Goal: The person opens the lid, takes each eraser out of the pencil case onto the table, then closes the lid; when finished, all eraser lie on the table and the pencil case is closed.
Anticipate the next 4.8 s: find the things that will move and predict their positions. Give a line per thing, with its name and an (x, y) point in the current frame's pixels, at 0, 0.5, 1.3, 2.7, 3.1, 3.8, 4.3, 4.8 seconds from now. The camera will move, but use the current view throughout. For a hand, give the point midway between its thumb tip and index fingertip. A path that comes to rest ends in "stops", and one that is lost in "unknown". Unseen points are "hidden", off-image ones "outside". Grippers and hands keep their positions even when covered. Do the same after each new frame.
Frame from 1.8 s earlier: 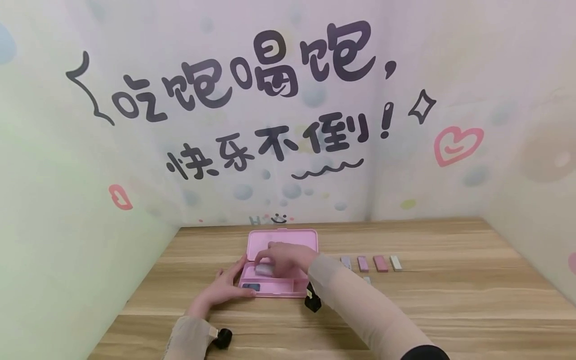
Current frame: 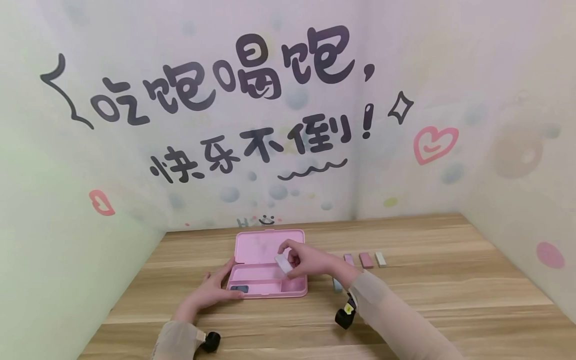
pale lavender eraser: (284, 263) (300, 267) (344, 270) (372, 279) stops
right hand: (282, 266) (299, 269) (340, 271) (369, 280) (369, 281) (370, 282) (347, 271) (301, 268)

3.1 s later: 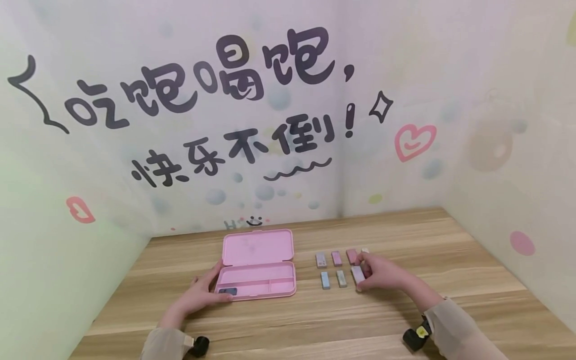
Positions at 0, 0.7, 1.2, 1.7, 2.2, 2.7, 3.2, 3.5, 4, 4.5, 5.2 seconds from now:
dark blue eraser: (228, 292) (228, 292) (228, 292) (228, 292) (228, 292) (228, 292) (228, 292) (228, 291) (228, 291) (232, 290) (244, 277)
right hand: (355, 277) (356, 278) (333, 269) (289, 267) (250, 276) (232, 284) (228, 288) (226, 291) (226, 292) (232, 291) (245, 276)

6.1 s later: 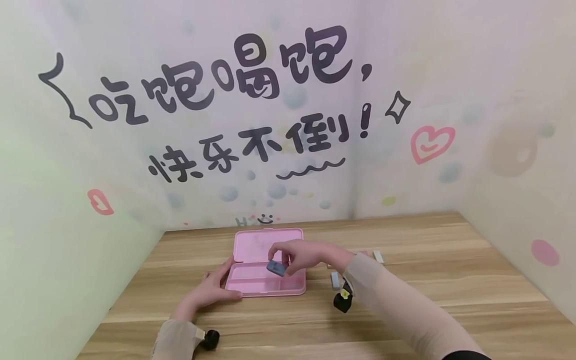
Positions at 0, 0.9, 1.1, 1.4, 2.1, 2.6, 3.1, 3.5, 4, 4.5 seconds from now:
dark blue eraser: (276, 268) (338, 267) (353, 266) (374, 265) (391, 270) (391, 274) stops
right hand: (277, 268) (337, 267) (352, 268) (373, 266) (390, 271) (389, 275) (387, 273) (351, 244) (314, 218) (302, 223)

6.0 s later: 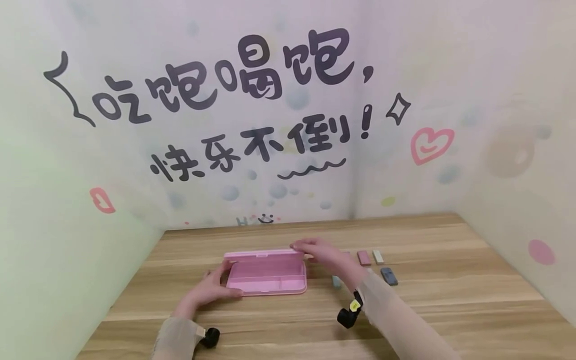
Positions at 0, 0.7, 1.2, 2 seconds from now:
right hand: (291, 245) (291, 271) stops

